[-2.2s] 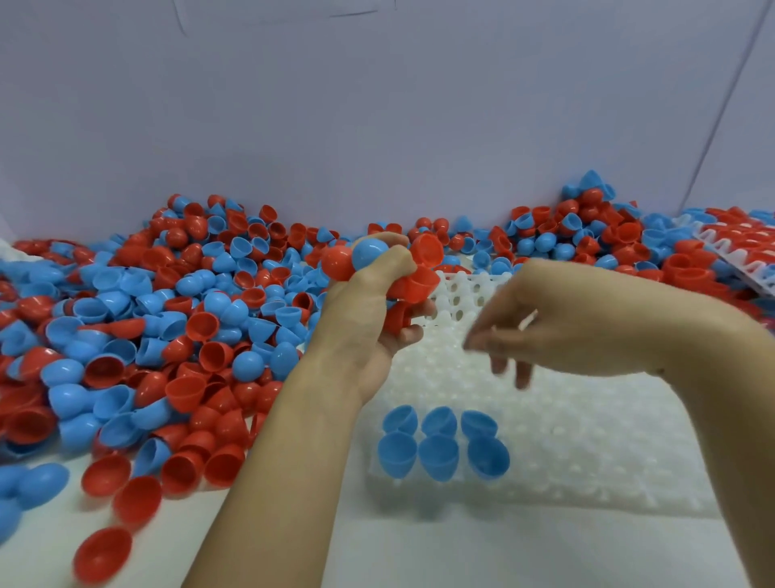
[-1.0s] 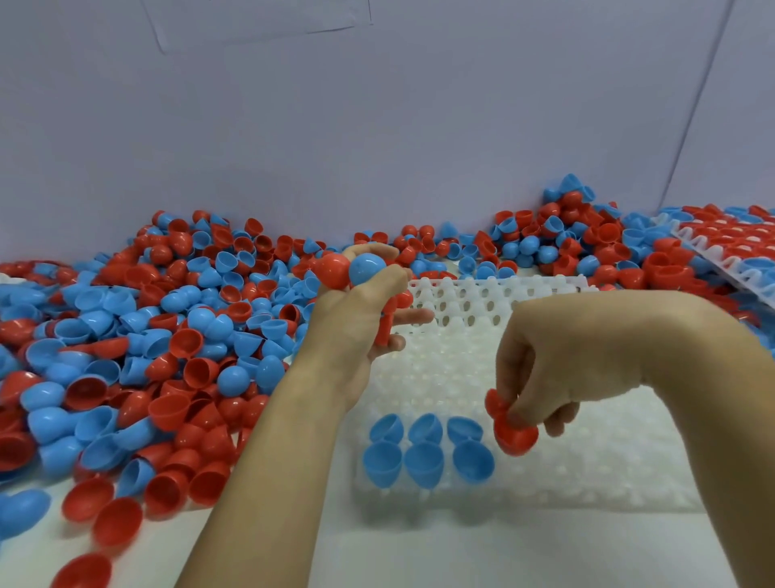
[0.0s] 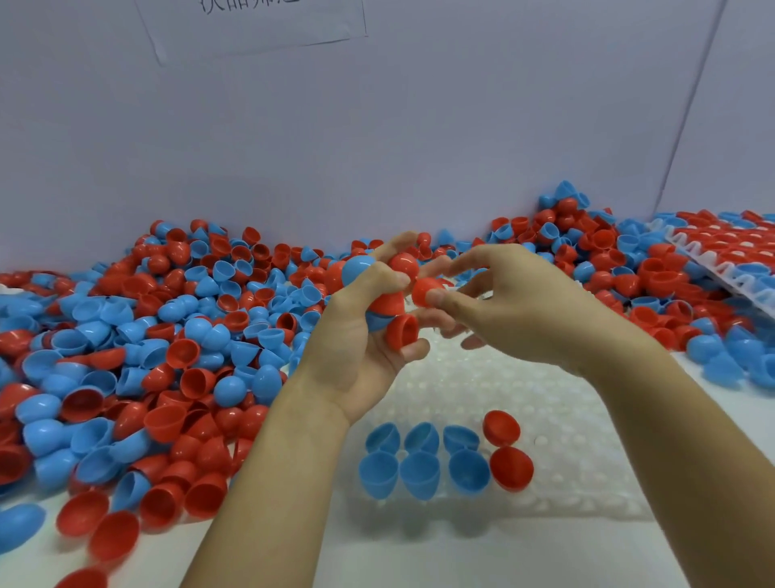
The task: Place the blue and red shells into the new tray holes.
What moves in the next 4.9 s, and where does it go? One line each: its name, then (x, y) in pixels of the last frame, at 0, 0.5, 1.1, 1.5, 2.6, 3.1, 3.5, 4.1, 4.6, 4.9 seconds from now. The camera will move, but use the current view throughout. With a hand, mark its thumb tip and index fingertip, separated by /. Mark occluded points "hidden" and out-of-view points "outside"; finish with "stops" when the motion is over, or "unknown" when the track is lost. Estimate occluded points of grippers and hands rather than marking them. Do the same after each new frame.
red hinged shell: (419, 281) (427, 286) (420, 277) (484, 315) (552, 461) stops
red hinged shell: (396, 319) (389, 331) (397, 331) (398, 332) (392, 327) (419, 340) (431, 306) (427, 302) (436, 310) (524, 352)
blue hinged shell: (360, 273) (366, 283) (374, 281) (377, 282) (368, 278) (402, 292) (392, 305) (360, 283) (369, 288) (387, 294)
red hinged shell: (335, 276) (339, 289) (351, 283) (352, 285) (342, 283) (374, 286) (361, 285) (335, 284) (344, 288) (358, 289)
left hand: (419, 282)/(429, 237) (413, 293)/(415, 297) (433, 289)/(443, 289) (431, 293)/(443, 280) (422, 286)/(429, 272) (461, 283)/(454, 306) (430, 253)/(450, 273) (411, 261)/(424, 276) (417, 271)/(423, 282) (439, 295)/(418, 291)
right hand: (419, 292)/(431, 272) (406, 301)/(434, 288) (433, 274)/(424, 253) (467, 314)/(468, 308) (529, 425)/(525, 418) (426, 334)/(405, 256) (434, 288)/(423, 268) (432, 286)/(438, 300) (437, 310)/(422, 295) (509, 347)/(509, 345)

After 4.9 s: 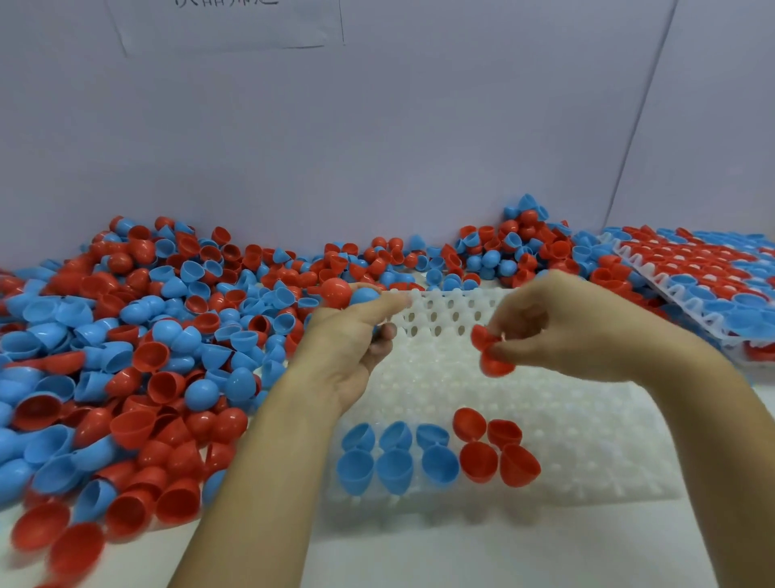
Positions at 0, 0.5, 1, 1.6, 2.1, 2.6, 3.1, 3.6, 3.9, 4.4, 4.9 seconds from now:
red hinged shell: (490, 353) (552, 451) stops
blue hinged shell: (364, 298) (390, 319) (403, 317) (425, 306) (439, 304) (439, 300) (559, 378) (588, 450) stops
red hinged shell: (335, 292) (362, 290) (383, 296) (388, 292) (390, 292) (400, 296) (405, 293) (405, 311) (416, 310) (457, 309) (555, 318)
left hand: (413, 299)/(394, 295) (414, 279)/(394, 287) (397, 273)/(405, 292) (393, 270)/(395, 280) (420, 283)/(417, 284) (440, 290)/(428, 288) (427, 287)/(417, 288) (416, 279)/(420, 292) (408, 306)/(429, 297) (442, 283)/(463, 281) (439, 301)/(434, 286)
right hand: (476, 348)/(477, 346) (536, 456)/(538, 444) (509, 375)/(505, 371) (444, 293)/(428, 298) (459, 278)/(448, 293) (435, 295)/(438, 286) (546, 375)/(550, 375) (572, 459)/(559, 436) (518, 344)/(513, 345) (455, 301)/(448, 292) (540, 312)/(533, 307)

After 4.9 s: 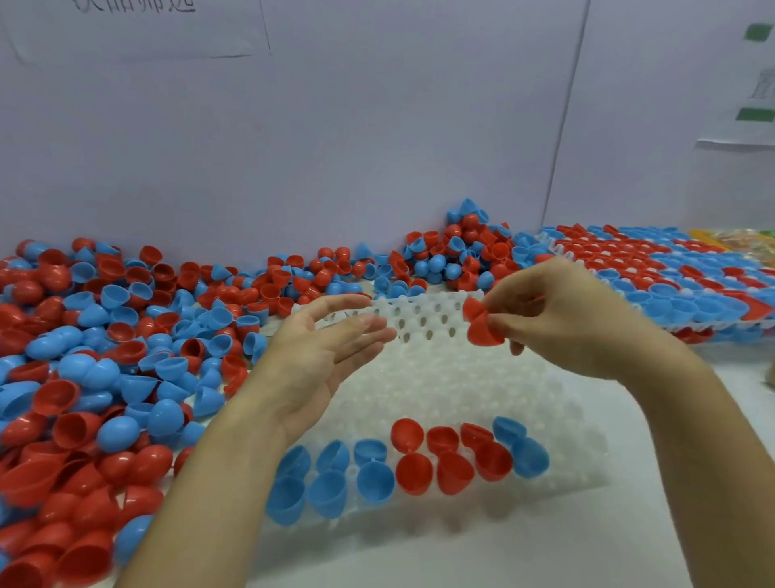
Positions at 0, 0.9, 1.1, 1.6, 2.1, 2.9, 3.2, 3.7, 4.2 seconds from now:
red hinged shell: (482, 323) (548, 431) (548, 431) (548, 431) hidden hidden hidden hidden hidden
left hand: (373, 312)/(370, 297) (337, 300)/(333, 289) (308, 305)/(314, 295) (399, 267)/(352, 242) (374, 276)/(357, 243) (368, 284)/(358, 253) (371, 279)/(334, 240) (331, 265)/(334, 245) (351, 237)/(338, 242)
right hand: (471, 317)/(464, 313) (452, 308)/(428, 304) (363, 275)/(337, 266) (477, 250)/(463, 234) (484, 255)/(474, 238) (474, 253)/(463, 237) (470, 255)/(458, 238) (459, 252)/(451, 235) (461, 250)/(454, 233)

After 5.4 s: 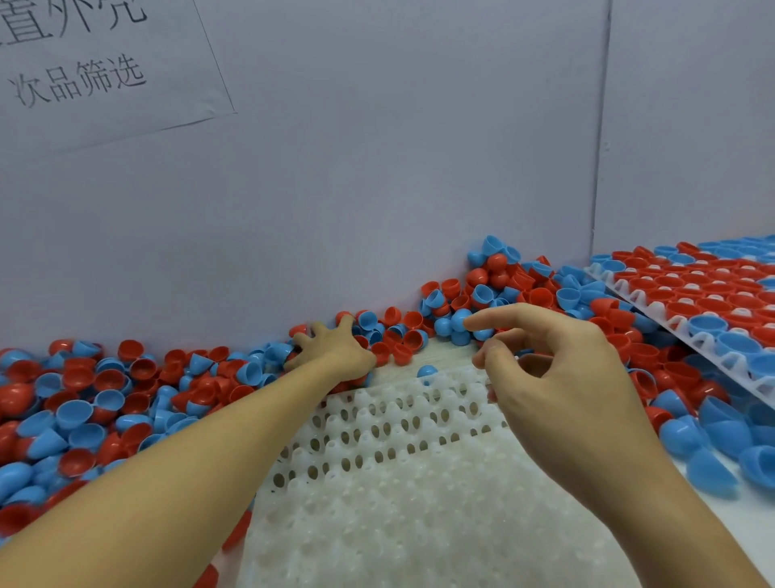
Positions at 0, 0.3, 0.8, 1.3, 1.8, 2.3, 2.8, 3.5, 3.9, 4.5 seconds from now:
blue hinged shell: hidden hidden hidden hidden (275, 315) (188, 575) (169, 558) (215, 498) (338, 464) outside
red hinged shell: hidden hidden hidden hidden hidden hidden (207, 483) (300, 557) (329, 561) (351, 559)
blue hinged shell: hidden hidden hidden hidden hidden (140, 505) (151, 483) (281, 520) (317, 521) (320, 521)
red hinged shell: hidden hidden hidden hidden (237, 314) (132, 568) (151, 531) (255, 563) (287, 559) (291, 562)
handful of red and blue shells: (339, 339) (327, 337) (281, 317) (241, 293) (242, 308) (153, 530) (158, 511) (264, 542) (294, 538) (303, 544)
left hand: (370, 357)/(348, 319) (332, 351)/(331, 328) (295, 304)/(284, 294) (249, 267)/(236, 264) (237, 267)/(227, 268) (163, 440)/(159, 406) (167, 433)/(156, 426) (299, 455)/(287, 420) (332, 459)/(325, 416) (340, 460)/(332, 417)
right hand: (478, 337)/(462, 328) (479, 337)/(464, 328) (478, 336)/(461, 324) (463, 340)/(438, 321) (408, 354)/(390, 335) (308, 438)/(264, 485) (305, 449)/(289, 469) (328, 411)/(309, 380) (393, 399)/(380, 358) outside

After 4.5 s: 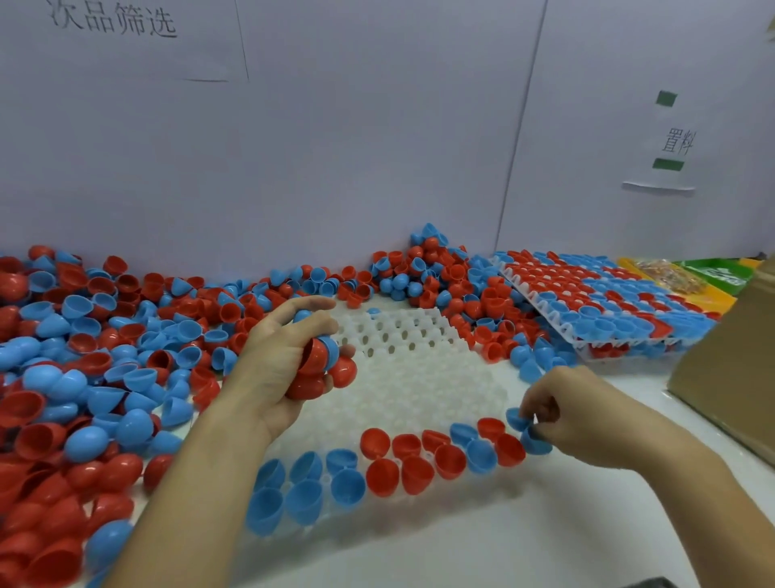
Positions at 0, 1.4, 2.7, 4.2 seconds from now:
blue hinged shell: (529, 432) (493, 419) stops
red hinged shell: (343, 371) (298, 298) (267, 436) (267, 435)
blue hinged shell: (327, 352) (249, 326) (229, 321) (287, 321)
red hinged shell: (309, 371) (246, 352) (225, 353) (268, 365)
handful of red and blue shells: (316, 363) (249, 344) (228, 344) (268, 359)
left hand: (341, 321)/(339, 297) (255, 302)/(256, 309) (231, 293)/(230, 309) (297, 305)/(297, 311)
right hand: (524, 430)/(509, 424) (312, 283)/(296, 284) (269, 429)/(268, 417) (291, 312)/(290, 303)

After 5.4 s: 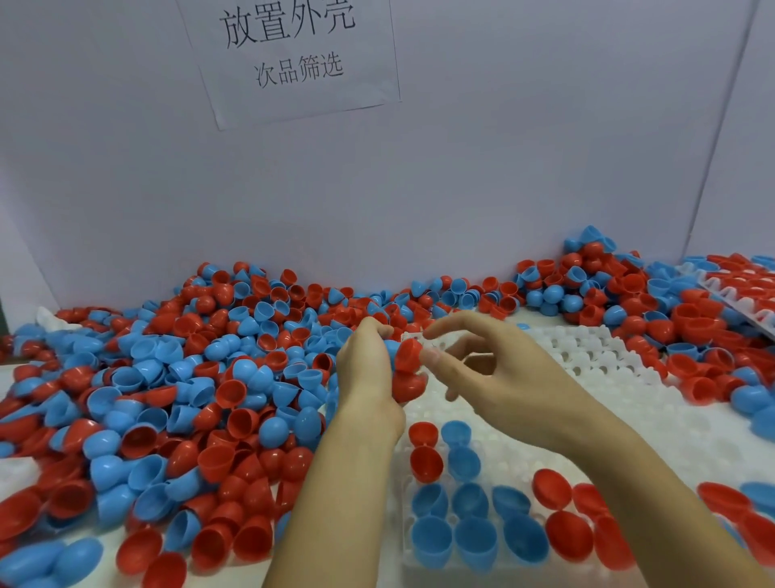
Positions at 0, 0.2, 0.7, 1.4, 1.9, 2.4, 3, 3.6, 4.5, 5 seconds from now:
red hinged shell: (409, 369) (425, 366) (464, 327) (464, 332) (472, 331) (470, 325) (493, 411) (494, 452) stops
blue hinged shell: hidden hidden (419, 363) (439, 363) (443, 363) (438, 358) (395, 346) (401, 346) (438, 354) (471, 323)
handful of red and blue shells: (401, 366) (414, 365) (425, 384) (434, 388) (437, 390) (431, 387) (401, 374) (407, 375) (435, 384) (438, 367)
left hand: (395, 327)/(401, 329) (403, 328)/(410, 323) (428, 325)/(440, 346) (472, 321)/(462, 328) (471, 319)/(463, 321) (467, 317)/(458, 317) (405, 315)/(408, 318) (402, 325)/(416, 314) (441, 315)/(450, 310) (449, 311)/(472, 329)
right hand: (420, 350)/(416, 340) (424, 333)/(415, 328) (484, 292)/(474, 287) (469, 315)/(463, 306) (460, 330)/(456, 314) (462, 327)/(459, 309) (476, 409)/(474, 410) (487, 454)/(480, 432) (432, 346)/(433, 329) (489, 303)/(486, 281)

